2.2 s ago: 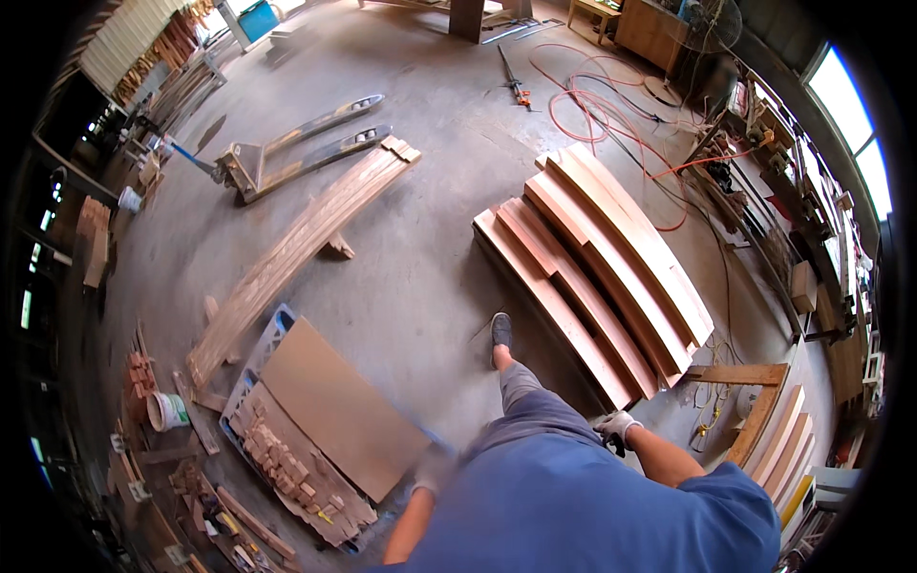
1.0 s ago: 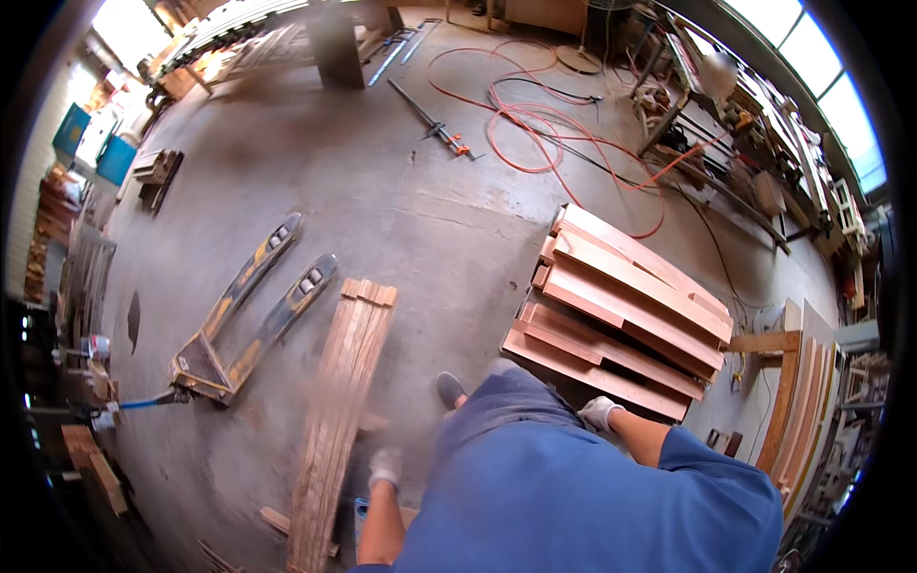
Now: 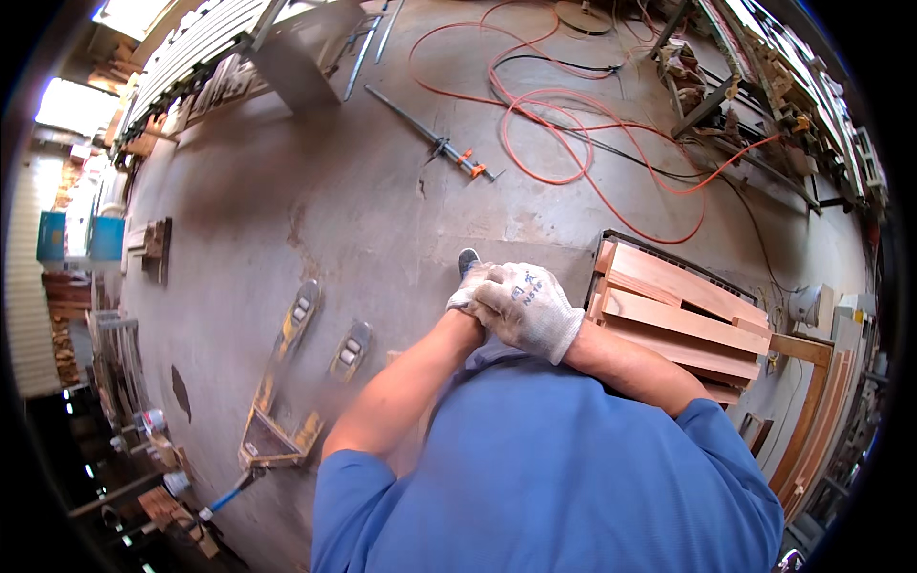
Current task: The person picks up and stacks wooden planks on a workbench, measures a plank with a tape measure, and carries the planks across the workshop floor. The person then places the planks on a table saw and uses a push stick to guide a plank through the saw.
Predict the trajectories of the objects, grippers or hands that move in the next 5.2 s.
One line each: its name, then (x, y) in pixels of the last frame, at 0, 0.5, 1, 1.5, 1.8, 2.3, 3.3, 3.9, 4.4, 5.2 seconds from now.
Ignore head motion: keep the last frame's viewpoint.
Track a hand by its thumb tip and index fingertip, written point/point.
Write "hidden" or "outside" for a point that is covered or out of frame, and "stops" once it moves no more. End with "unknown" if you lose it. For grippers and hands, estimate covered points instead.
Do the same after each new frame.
left hand: (516, 296)/(514, 290) (507, 205)/(514, 191) (572, 152)/(590, 133) (644, 137)/(654, 128) (646, 133)/(652, 131) (656, 74)/(654, 73) (785, 105)/(785, 103) (796, 66)/(794, 62) (787, 89)/(785, 84) (794, 96)/(794, 97)
right hand: (478, 307)/(482, 298) (489, 168)/(499, 174) (555, 116)/(567, 124) (641, 97)/(647, 101) (635, 83)/(634, 83) (664, 61)/(662, 73) (773, 99)/(766, 103) (730, 226)/(724, 234) (671, 208)/(659, 212) (707, 164)/(701, 161)

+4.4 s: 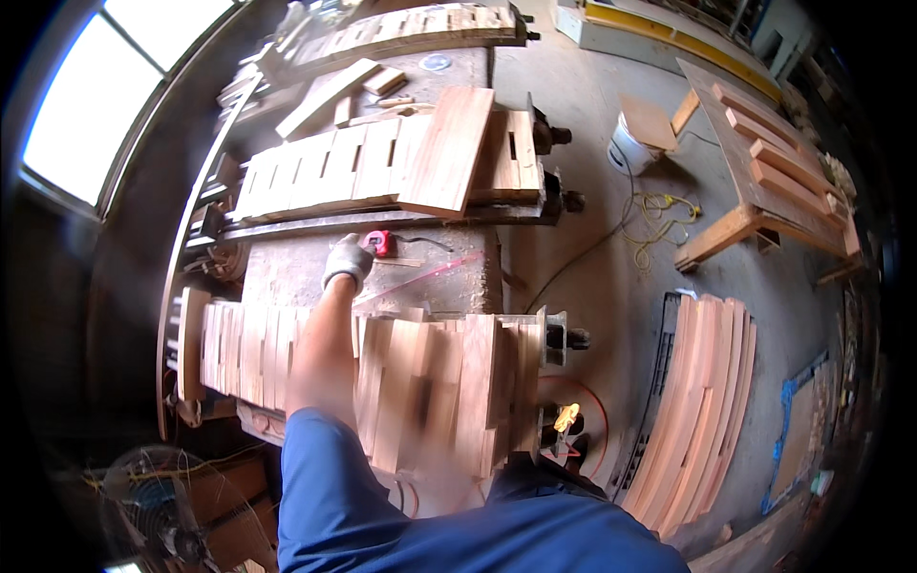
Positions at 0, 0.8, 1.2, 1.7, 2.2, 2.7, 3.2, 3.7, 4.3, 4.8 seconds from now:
red tape measure: (377, 242) (383, 213) (658, 374) outside outside outside outside outside (770, 527) (792, 481)
left hand: (372, 246)/(354, 236) (381, 224)/(379, 221) (620, 335)/(628, 322) (670, 554)/(669, 543) outside outside outside (757, 532)/(756, 530) (709, 528)/(704, 527) (741, 471)/(738, 469)
right hand: (626, 532)/(625, 535) (604, 532)/(602, 539) (635, 515)/(637, 510) outside/(699, 569) outside/(664, 568) outside outside outside (773, 521)/(770, 525) (793, 469)/(791, 473)

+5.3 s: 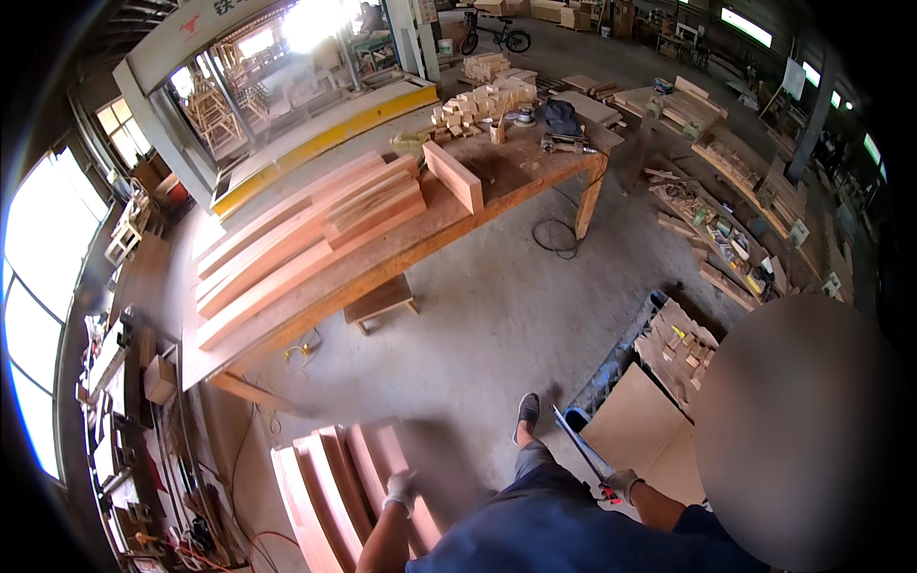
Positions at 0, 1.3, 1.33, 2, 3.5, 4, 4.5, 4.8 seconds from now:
red tape measure: (609, 491) (541, 165) (536, 162) (507, 150) (484, 159) stops
left hand: (421, 471)/(421, 471) (472, 195)/(450, 201) (472, 193)/(448, 199) (474, 187)/(445, 187) (470, 183)/(441, 178) stops
right hand: (602, 482)/(599, 488) (535, 163)/(541, 167) (532, 160)/(538, 164) (504, 150)/(510, 151) (482, 160)/(491, 163) stops

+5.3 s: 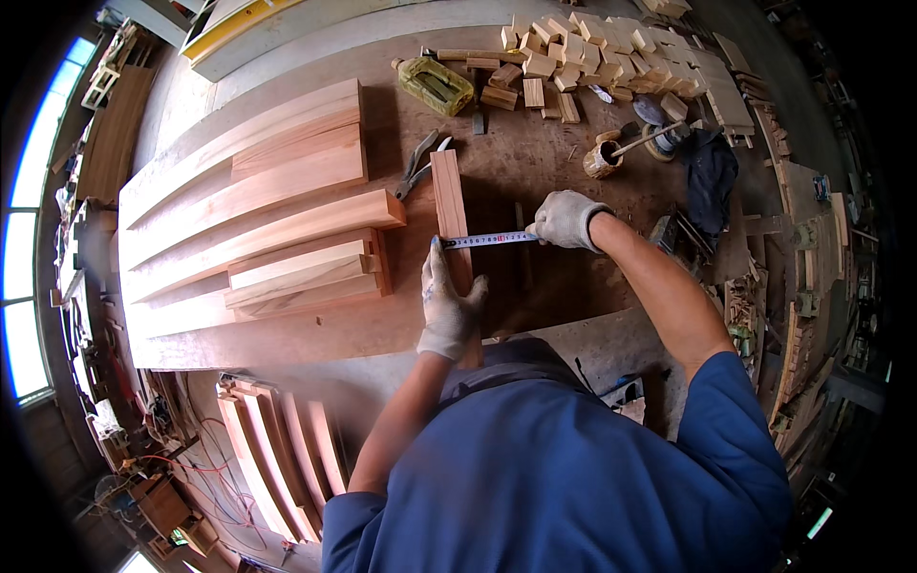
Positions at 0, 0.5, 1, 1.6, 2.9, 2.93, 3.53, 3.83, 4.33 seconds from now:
red tape measure: (539, 233) (541, 233) (549, 253) (558, 326) hidden hidden hidden hidden hidden
wide reddish wooden plank: (453, 245) (453, 245) (453, 245) (453, 245) (455, 254) (455, 254) (473, 254) (462, 253) (472, 253)
short pale tenoned wood pieces: (301, 274) (301, 274) (297, 278) (300, 275) (370, 409) (370, 410) (361, 420) (381, 411) (397, 404)
left hand: (481, 280)/(435, 239) (484, 277)/(437, 240) (311, 287)/(296, 244) (314, 299)/(303, 245) (367, 424)/(388, 396) (367, 425)/(388, 396) (354, 433)/(379, 409) (375, 437)/(394, 405) (394, 431)/(401, 399)
right hand: (532, 235)/(547, 241) (534, 235)/(549, 244) (537, 241)/(542, 257) (544, 311)/(544, 315) (433, 266)/(484, 243) (432, 266)/(484, 248) (462, 257)/(498, 250) (448, 260)/(479, 256) (468, 258)/(495, 251)

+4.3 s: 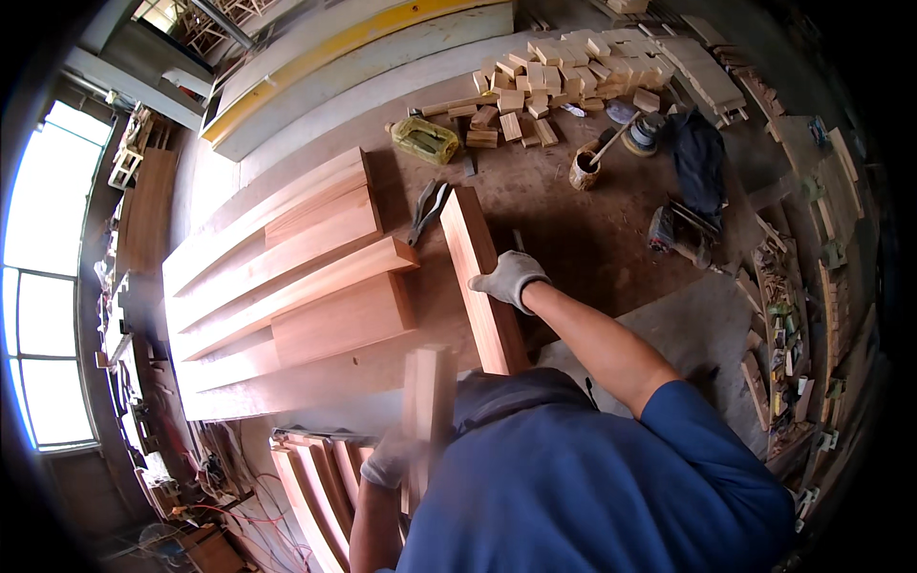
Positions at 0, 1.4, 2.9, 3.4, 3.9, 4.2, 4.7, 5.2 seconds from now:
wide reddish wooden plank: (481, 281) (489, 275) (384, 512) (375, 527) (399, 555) (414, 568) outside outside
short pale tenoned wood pieces: (427, 423) (398, 301) (459, 479) outside outside outside outside outside
left hand: (423, 446)/(433, 421) (406, 314)/(418, 301) (443, 475)/(460, 471) outside/(467, 563) outside outside outside outside
right hand: (477, 285)/(504, 276) (484, 300)/(498, 287) (366, 506)/(364, 514) (369, 531)/(359, 529) (387, 554)/(375, 551) (402, 569)/(395, 564) outside outside

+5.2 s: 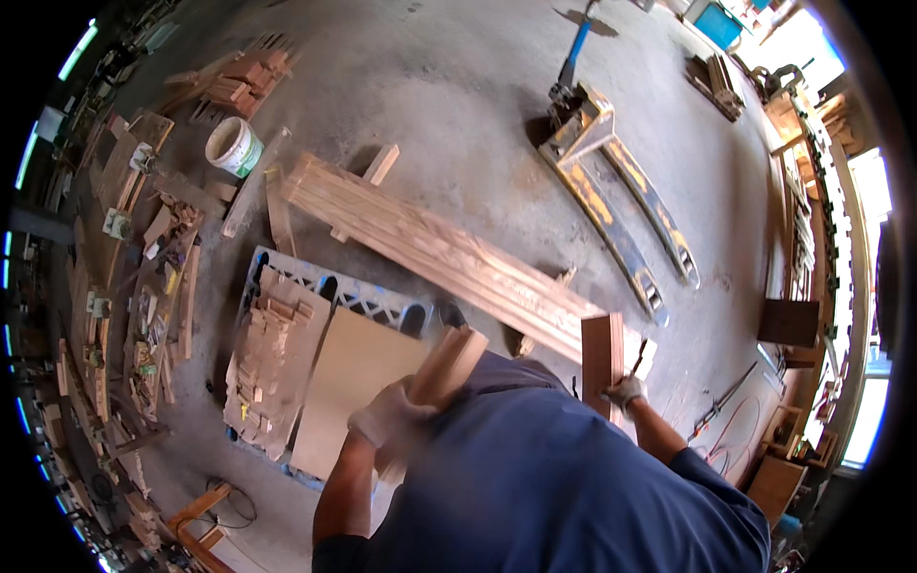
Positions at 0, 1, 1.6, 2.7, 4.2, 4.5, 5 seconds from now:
wide reddish wooden plank: (603, 370) (543, 130) (514, 78) outside outside outside outside
short pale tenoned wood pieces: (430, 397) (419, 148) (385, 56) outside outside outside outside
left hand: (437, 409)/(426, 386) (425, 152)/(419, 158) (386, 54)/(385, 64) outside outside outside outside
right hand: (599, 394)/(616, 394) (541, 140)/(553, 135) (520, 86)/(535, 89) outside outside outside outside

